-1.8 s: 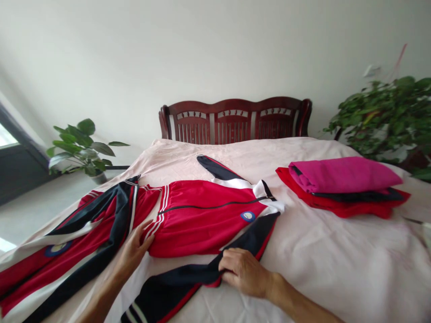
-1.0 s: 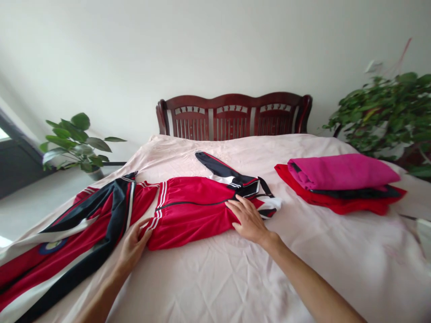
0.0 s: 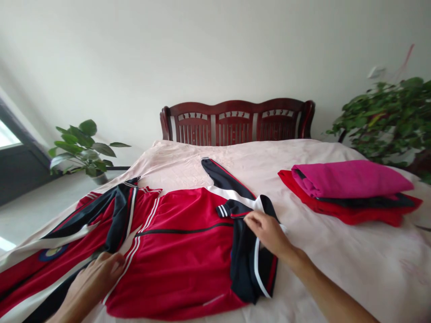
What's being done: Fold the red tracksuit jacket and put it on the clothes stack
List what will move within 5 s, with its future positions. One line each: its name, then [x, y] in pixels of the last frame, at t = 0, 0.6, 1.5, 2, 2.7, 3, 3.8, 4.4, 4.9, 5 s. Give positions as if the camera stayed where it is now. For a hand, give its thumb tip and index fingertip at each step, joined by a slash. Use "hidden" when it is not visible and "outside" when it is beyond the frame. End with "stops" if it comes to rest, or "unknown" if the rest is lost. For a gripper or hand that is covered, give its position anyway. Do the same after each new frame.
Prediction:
red tracksuit jacket with navy sleeves: [195, 247] [203, 239] [200, 238] [201, 242] [199, 245] [198, 250] [202, 248] [202, 244] [208, 248] [207, 252]
left hand: [126, 262]/[124, 265] [186, 202]/[184, 195] [179, 246]/[179, 230] [163, 259]/[162, 242] [156, 263]/[155, 245] stops
right hand: [248, 217]/[245, 222] [248, 194]/[251, 194] [274, 235]/[274, 223] unknown

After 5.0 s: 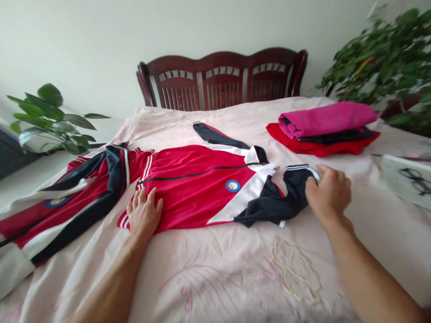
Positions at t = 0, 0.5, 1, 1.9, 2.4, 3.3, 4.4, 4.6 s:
left hand: [162, 197]/[156, 188] [170, 202]/[173, 193] [171, 211]/[172, 201] [175, 166]/[172, 159] [187, 174]/[184, 166] [174, 189]/[174, 177] [176, 184]/[173, 174] [175, 183]/[173, 173]
right hand: [308, 175]/[310, 166] [235, 198]/[238, 203] [253, 181]/[255, 186] [234, 154]/[236, 148] [205, 169]/[206, 161] [235, 161]/[235, 158] [196, 225]/[199, 227] [215, 212]/[217, 215]

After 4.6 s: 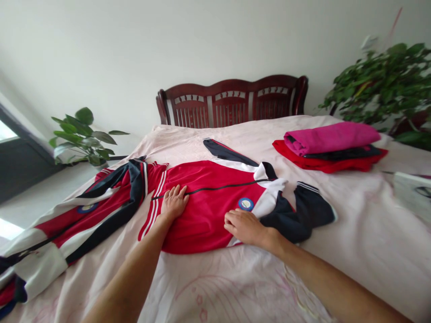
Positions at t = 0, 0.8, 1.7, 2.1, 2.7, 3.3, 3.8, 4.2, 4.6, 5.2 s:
red tracksuit jacket with navy sleeves: [215, 204] [215, 204] [214, 204] [214, 204] [213, 203] [214, 189] [215, 189] [214, 189] [214, 187] [215, 191]
left hand: [187, 195]/[186, 186] [177, 190]/[180, 188] [166, 229]/[168, 225] [142, 248]/[154, 236] [146, 236]/[150, 232] [161, 194]/[161, 193] [163, 190]/[162, 187] [199, 210]/[200, 196] [199, 210]/[200, 197] [165, 187]/[174, 184]
right hand: [226, 224]/[228, 228] [240, 214]/[243, 220] [243, 215]/[244, 220] [277, 236]/[269, 217] [299, 233]/[283, 229] [258, 179]/[254, 179] [261, 181]/[254, 178] [315, 202]/[313, 204] [307, 167]/[294, 168] [253, 198]/[247, 183]

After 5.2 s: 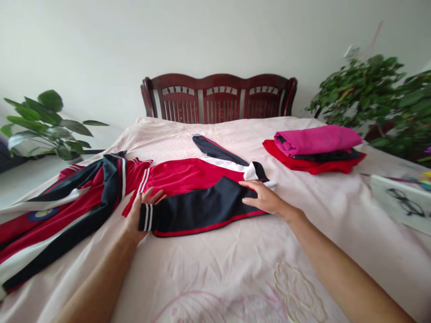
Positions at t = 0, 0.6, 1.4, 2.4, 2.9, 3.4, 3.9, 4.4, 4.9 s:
left hand: [144, 189]/[156, 185] [145, 184]/[144, 182] [132, 196]/[123, 190] [143, 198]/[135, 201] [139, 206]/[135, 210] [136, 196]/[137, 188] [163, 209]/[162, 195] [158, 207]/[154, 194] [156, 200]/[157, 195]
right hand: [243, 200]/[237, 184] [252, 189]/[252, 193] [253, 189]/[254, 193] [247, 196]/[251, 193] [248, 198]/[256, 201] [250, 185]/[250, 190] [217, 196]/[216, 184] [220, 195]/[221, 182] [221, 191]/[220, 184]

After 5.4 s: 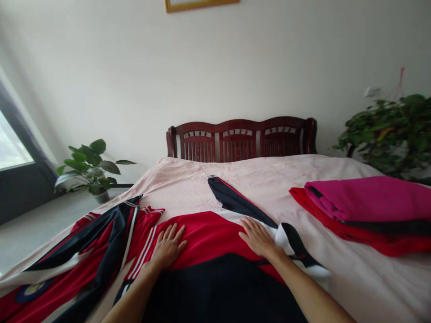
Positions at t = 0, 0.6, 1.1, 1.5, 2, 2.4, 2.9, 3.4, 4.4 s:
red tracksuit jacket with navy sleeves: [215, 265] [215, 262] [218, 263] [224, 274] [227, 273] [229, 273] [226, 276] [228, 276] [225, 279]
left hand: [186, 239]/[185, 225] [172, 222]/[172, 215] [166, 226]/[168, 225] [160, 252]/[168, 250] [205, 270]/[210, 254] [196, 227]/[197, 223] [223, 227]/[230, 212] [193, 213]/[198, 220] [158, 244]/[160, 238]
right hand: [238, 232]/[239, 220] [248, 206]/[250, 203] [249, 200]/[248, 201] [262, 222]/[259, 224] [248, 210]/[250, 210] [258, 241]/[246, 240] [270, 252]/[253, 252] [266, 225]/[266, 228] [251, 223]/[253, 225]

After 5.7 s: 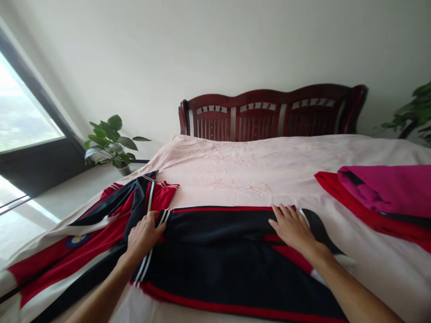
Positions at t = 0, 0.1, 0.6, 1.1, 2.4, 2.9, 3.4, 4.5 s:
right hand: [270, 220]/[272, 207] [262, 220]/[261, 211] [270, 249]/[261, 252] [262, 232]/[255, 233] [240, 225]/[246, 211] [208, 228]/[205, 220] [184, 217]/[184, 219] [166, 230]/[167, 227]

